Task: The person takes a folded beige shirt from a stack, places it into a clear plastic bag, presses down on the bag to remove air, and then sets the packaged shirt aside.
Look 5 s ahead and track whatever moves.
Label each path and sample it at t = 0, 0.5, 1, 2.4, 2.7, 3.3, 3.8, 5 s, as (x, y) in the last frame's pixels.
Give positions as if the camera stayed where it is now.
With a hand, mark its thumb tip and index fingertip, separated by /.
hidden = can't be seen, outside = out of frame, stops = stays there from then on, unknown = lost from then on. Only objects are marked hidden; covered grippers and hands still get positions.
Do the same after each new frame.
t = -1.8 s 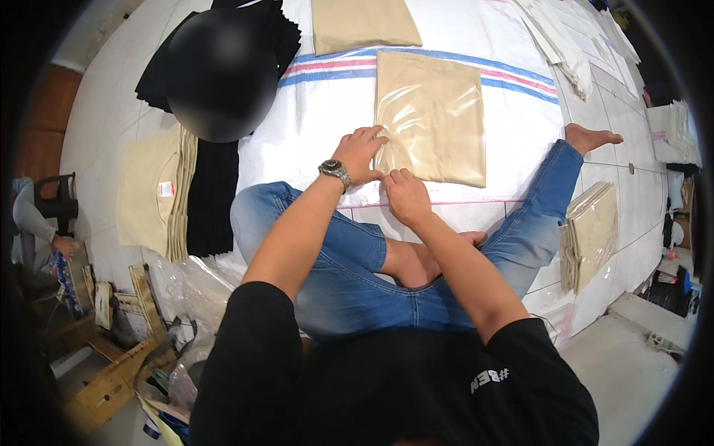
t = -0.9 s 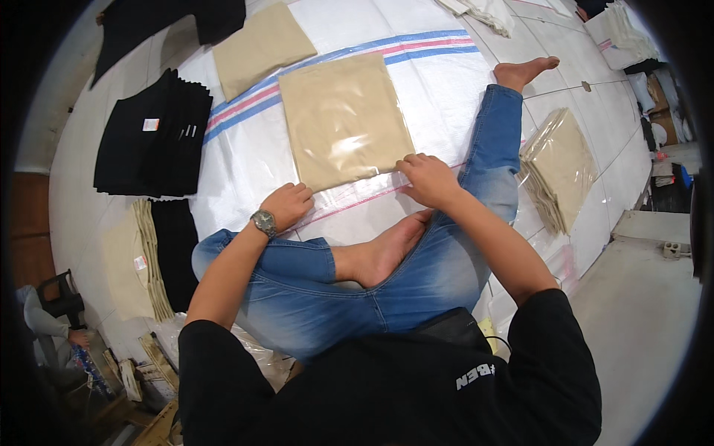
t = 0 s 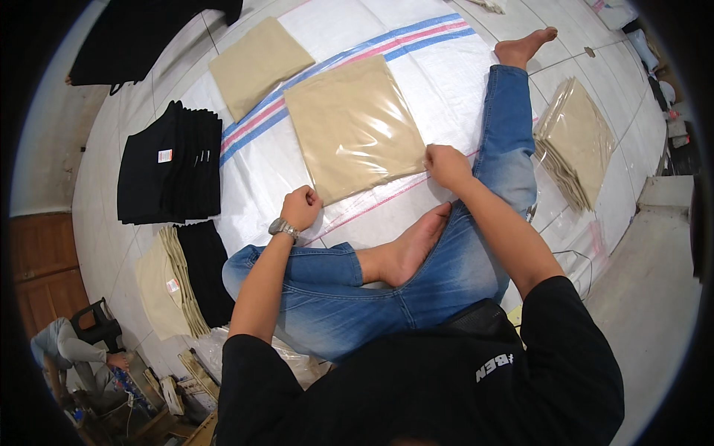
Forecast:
beige garment packaged in clear plastic: (355, 129) (350, 126) (504, 105) (582, 138) stops
folded beige garment: (260, 67) (260, 67) (260, 67) (260, 67) (262, 69) (258, 50) (337, 153) (353, 165)
left hand: (322, 200)/(315, 199) (329, 189)/(325, 185) (316, 179)/(302, 157) (272, 151)/(268, 147) (242, 108)/(239, 111) (224, 80)/(211, 83) (315, 195)/(284, 170) (296, 146)/(281, 148)
right hand: (435, 163)/(434, 161) (408, 170)/(403, 159) (544, 59)/(531, 42) (418, 73)/(416, 56) (328, 57)/(335, 51) (303, 17)/(306, 9) (404, 145)/(404, 128) (525, 146)/(529, 135)

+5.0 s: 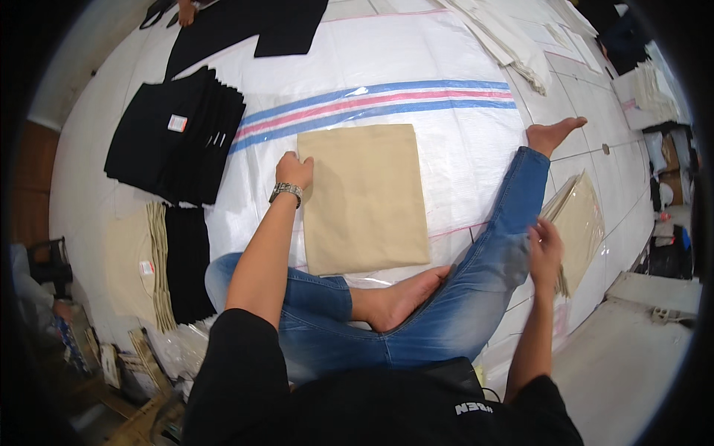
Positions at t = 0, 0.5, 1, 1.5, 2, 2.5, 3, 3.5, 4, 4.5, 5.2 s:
folded beige garment: (363, 198) (362, 200) (383, 164) (437, 198) (451, 220) (438, 211) (439, 223) (442, 221) (440, 214) (435, 219) (434, 215)
left hand: (311, 160)/(294, 156) (311, 147)/(307, 155) (413, 227)/(409, 205) (301, 195)/(339, 127) (352, 278)/(353, 232) (322, 254)/(317, 215) (330, 268)/(336, 245) (324, 250)/(338, 229) (374, 253)/(372, 211) (377, 266)/(365, 241) (355, 251)/(362, 213)
right hand: (530, 230)/(535, 221) (405, 152)/(414, 151) (409, 218)/(423, 190) (501, 210)/(511, 177) (496, 223)/(505, 199) (492, 222)/(501, 190) (489, 215)/(498, 188) (491, 219)/(498, 188) (480, 220)/(488, 182) (482, 223)/(483, 181) (493, 219)/(490, 176)

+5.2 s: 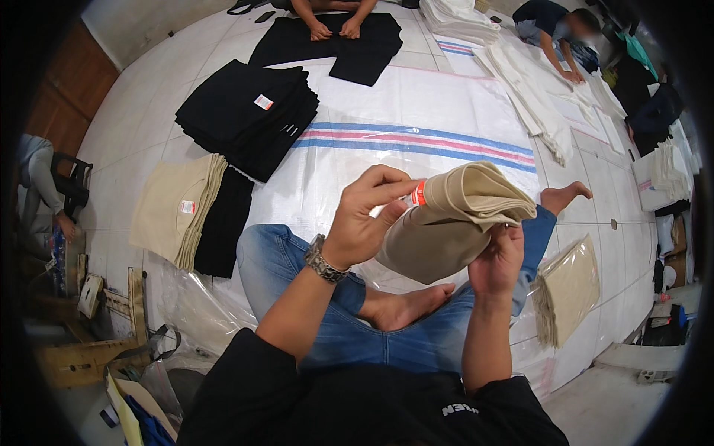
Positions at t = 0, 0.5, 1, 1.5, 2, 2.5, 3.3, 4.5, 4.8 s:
folded beige garment: (455, 221) (445, 226) (450, 223) (459, 265) (457, 295) (431, 289) (412, 300) (413, 240) (437, 221)
clear plastic bag: (346, 176) (346, 176) (346, 176) (346, 176) (411, 186) (407, 185) (411, 186) (417, 184) (421, 180)
left hand: (408, 204)/(416, 184) (396, 205)/(394, 202) (459, 251)/(485, 171) (436, 157)/(434, 143) (382, 196)/(387, 185) (393, 219)/(392, 215) (396, 211)/(391, 210) (371, 191)/(371, 196) (377, 177)/(374, 177)
right hand: (499, 220)/(500, 193) (491, 225)/(493, 200) (469, 227)/(479, 209) (478, 257)/(482, 216) (470, 280)/(473, 260) (440, 272)/(445, 251) (420, 284)/(427, 260) (424, 262)/(427, 255) (455, 245)/(456, 243)

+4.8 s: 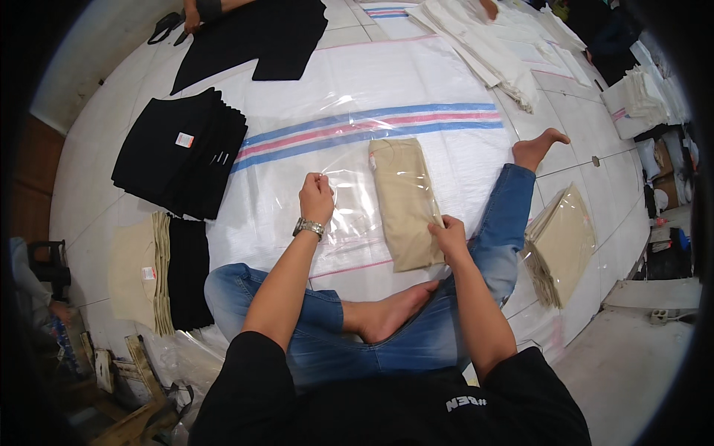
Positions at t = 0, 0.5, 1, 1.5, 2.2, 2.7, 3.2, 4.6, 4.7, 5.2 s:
folded beige garment: (406, 204) (410, 205) (369, 217) (365, 217) (349, 214) (354, 203) (356, 187) (363, 198) (359, 204) (361, 198)
clear plastic bag: (370, 178) (362, 171) (347, 182) (338, 174) (347, 189) (353, 194) (354, 177) (359, 184) (357, 191) (362, 192)
left hand: (327, 180)/(324, 180) (388, 204)/(387, 199) (353, 226)/(356, 217) (319, 192)/(310, 187) (288, 227)/(295, 231) (291, 234)/(294, 239) (301, 229)/(303, 235) (318, 231)/(310, 228) (312, 244)/(302, 238) (308, 238)/(294, 223)
right hand: (429, 229)/(431, 225) (426, 235)/(431, 235) (334, 219)/(342, 192) (330, 204)/(337, 180) (406, 233)/(406, 231) (411, 221)/(409, 223) (420, 228)/(414, 230) (414, 220)/(421, 211) (412, 239)/(419, 226) (411, 244)/(420, 230)

